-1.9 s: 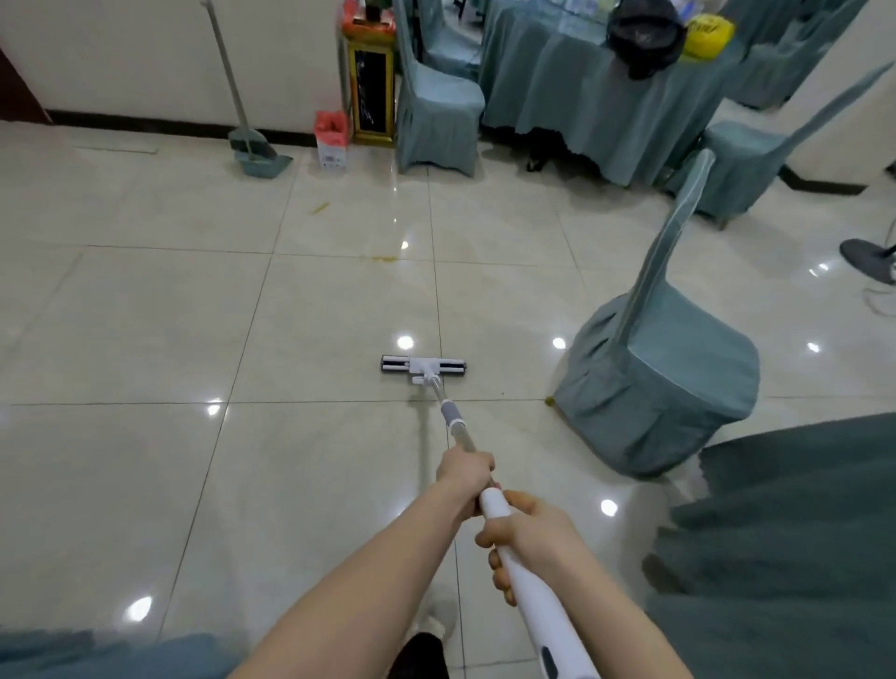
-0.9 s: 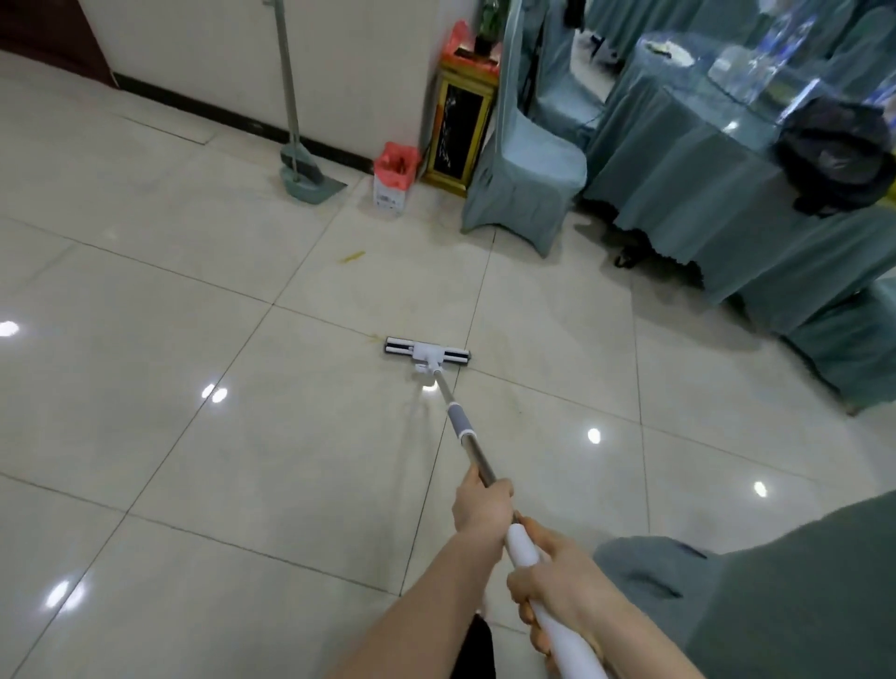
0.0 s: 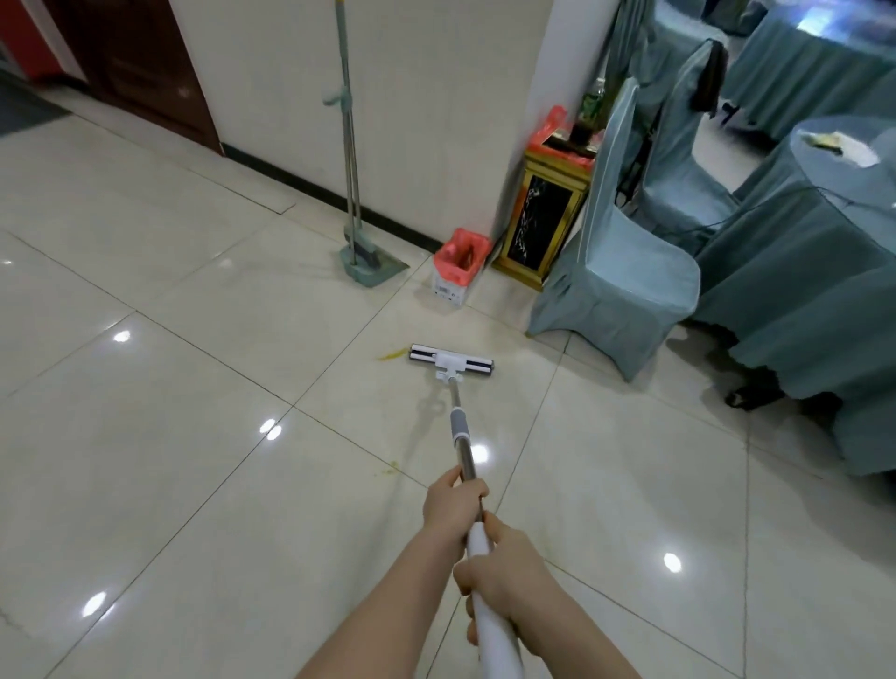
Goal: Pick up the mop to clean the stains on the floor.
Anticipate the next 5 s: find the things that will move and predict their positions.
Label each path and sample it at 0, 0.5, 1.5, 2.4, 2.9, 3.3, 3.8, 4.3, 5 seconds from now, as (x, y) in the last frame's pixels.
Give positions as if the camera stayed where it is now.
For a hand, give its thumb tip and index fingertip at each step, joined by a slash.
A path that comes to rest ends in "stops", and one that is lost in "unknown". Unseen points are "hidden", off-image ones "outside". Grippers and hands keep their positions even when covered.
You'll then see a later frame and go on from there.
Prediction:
white sponge mop: (461, 437) (446, 396) outside outside (274, 485) (293, 328) (254, 339) outside (80, 523)
left hand: (482, 493)/(486, 487) (464, 444)/(464, 439) outside outside (314, 537)/(314, 536) (320, 381)/(327, 374) (280, 398)/(291, 387) outside (144, 578)/(147, 572)
right hand: (469, 579)/(460, 520) (436, 511)/(431, 483) unknown

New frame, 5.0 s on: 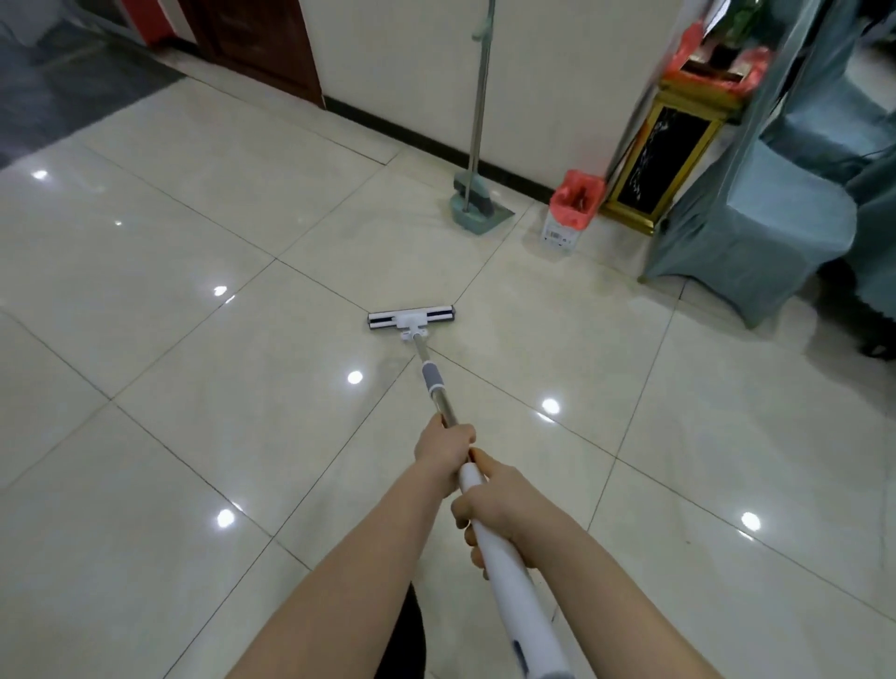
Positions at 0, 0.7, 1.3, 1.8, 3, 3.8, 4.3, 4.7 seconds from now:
white sponge mop: (437, 389) (372, 178) (360, 74) (323, 61) outside outside outside outside
left hand: (469, 437)/(467, 434) (385, 192)/(387, 192) (366, 80)/(365, 78) (317, 63)/(325, 67) outside outside outside outside
right hand: (466, 514)/(452, 452) (360, 184)/(355, 174) (341, 62)/(341, 57) (278, 39)/(294, 37) outside outside outside outside

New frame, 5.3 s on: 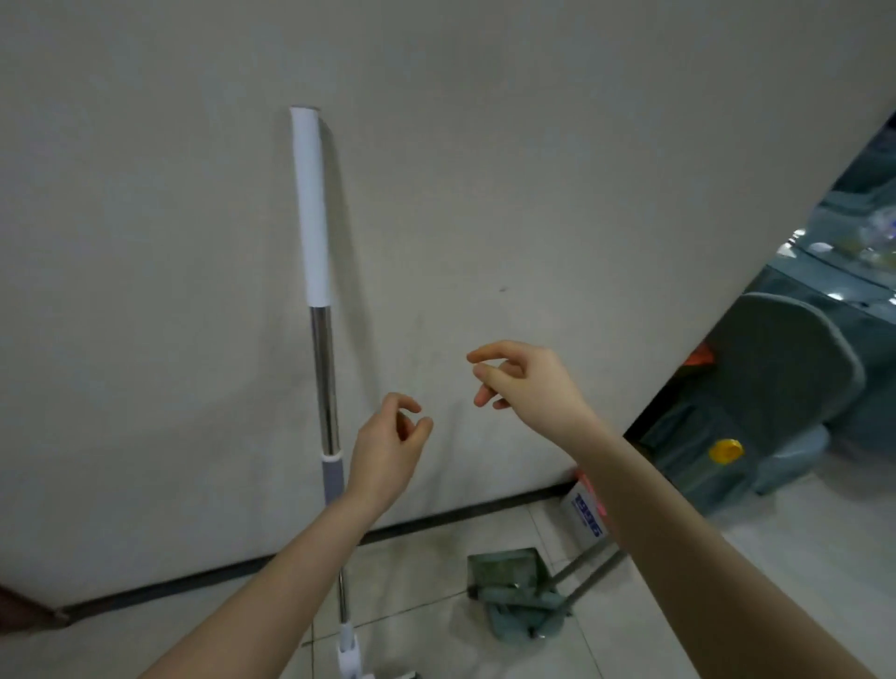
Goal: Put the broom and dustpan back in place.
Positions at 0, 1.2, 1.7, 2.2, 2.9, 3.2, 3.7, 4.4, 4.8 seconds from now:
green broom with yellow tip: (609, 564) (703, 480) (727, 464) (834, 518) outside outside outside outside outside
green long-handled dustpan: (514, 588) (619, 532) (642, 514) (737, 582) outside outside outside outside outside
left hand: (428, 419)/(419, 413) (690, 515)/(667, 510) (680, 497)/(667, 494) (768, 542)/(752, 536) outside outside outside outside outside
right hand: (479, 368)/(467, 363) (717, 442)/(731, 448) (751, 423)/(772, 435) (860, 489)/(877, 476) outside outside outside outside outside

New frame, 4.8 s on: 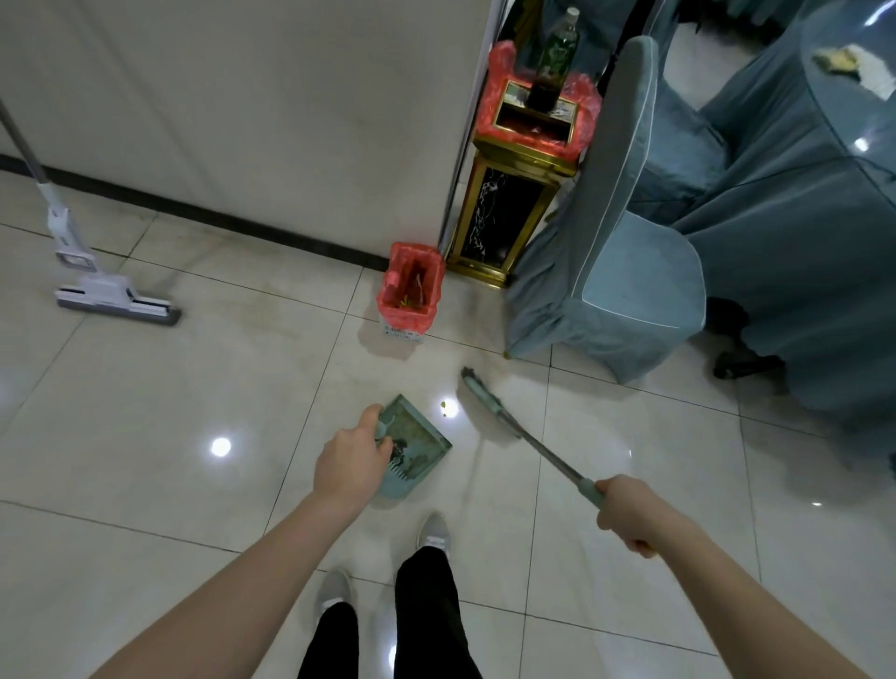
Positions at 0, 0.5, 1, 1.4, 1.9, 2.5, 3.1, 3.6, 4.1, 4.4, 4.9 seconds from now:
green broom with yellow tip: (553, 459) (539, 508) (479, 549) (491, 521) (515, 354) (659, 303) (636, 314) (590, 277) (322, 186) (193, 117) outside
green long-handled dustpan: (407, 448) (391, 473) (341, 501) (300, 511) (309, 333) (502, 229) (520, 231) (422, 251) (224, 260) (189, 223) (212, 140)
left hand: (385, 431)/(377, 405) (366, 433)/(362, 409) (314, 481)/(312, 453) (274, 458)/(268, 465) (293, 346)/(285, 314) (482, 305)/(482, 267) (499, 305)/(505, 282) (397, 289)/(384, 267) (174, 250)/(160, 232) (134, 204)/(115, 184) (181, 110)/(174, 99)
right hand: (618, 516)/(607, 510) (656, 574)/(616, 537) (564, 610)/(534, 589) (629, 607)/(580, 551) (676, 438)/(647, 415) (760, 378)/(754, 371) (719, 365)/(711, 355) (677, 330)/(667, 325) (392, 195)/(372, 196) (244, 86)/(231, 94) outside

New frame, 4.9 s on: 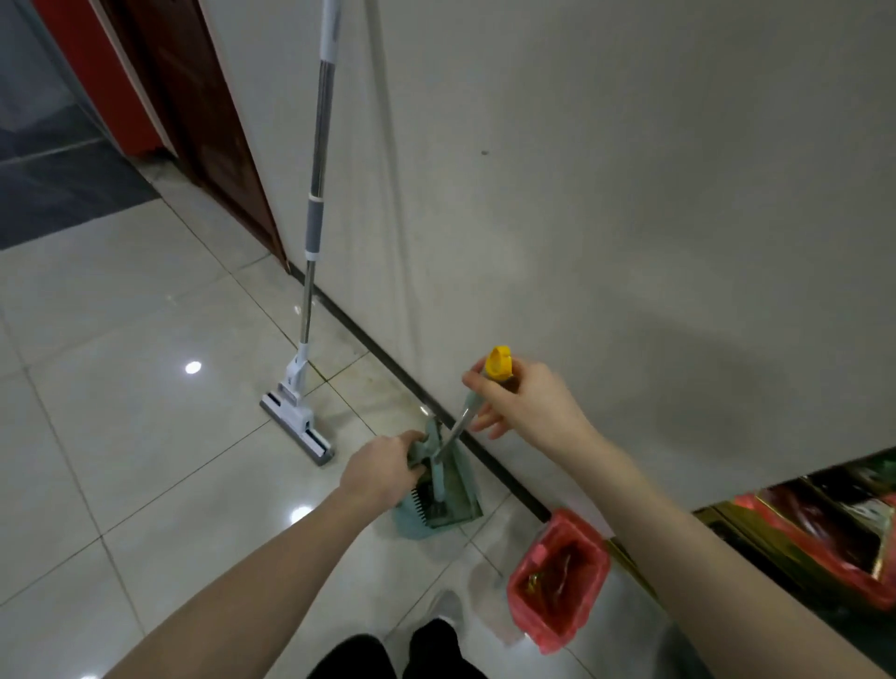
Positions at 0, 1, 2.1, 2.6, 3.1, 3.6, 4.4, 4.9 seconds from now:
green broom with yellow tip: (463, 423) (497, 365) (488, 347) (495, 353) (493, 329) (493, 324) (430, 291) (407, 286)
green long-handled dustpan: (438, 497) (444, 419) (453, 419) (451, 426) (447, 400) (445, 402) (380, 371) (309, 343)
left hand: (425, 459)/(425, 433) (478, 421)/(492, 411) (465, 397)/(476, 399) (459, 394)/(476, 392) (485, 344)/(500, 345) (503, 365)/(506, 349) (449, 322)/(452, 321) (385, 274)/(404, 259)
right hand: (462, 377)/(475, 383) (514, 329)/(521, 337) (497, 304)/(503, 319) (503, 316)/(522, 325) (513, 291)/(527, 301) (510, 286)/(524, 284) (436, 244)/(458, 248) (405, 241)/(441, 240)

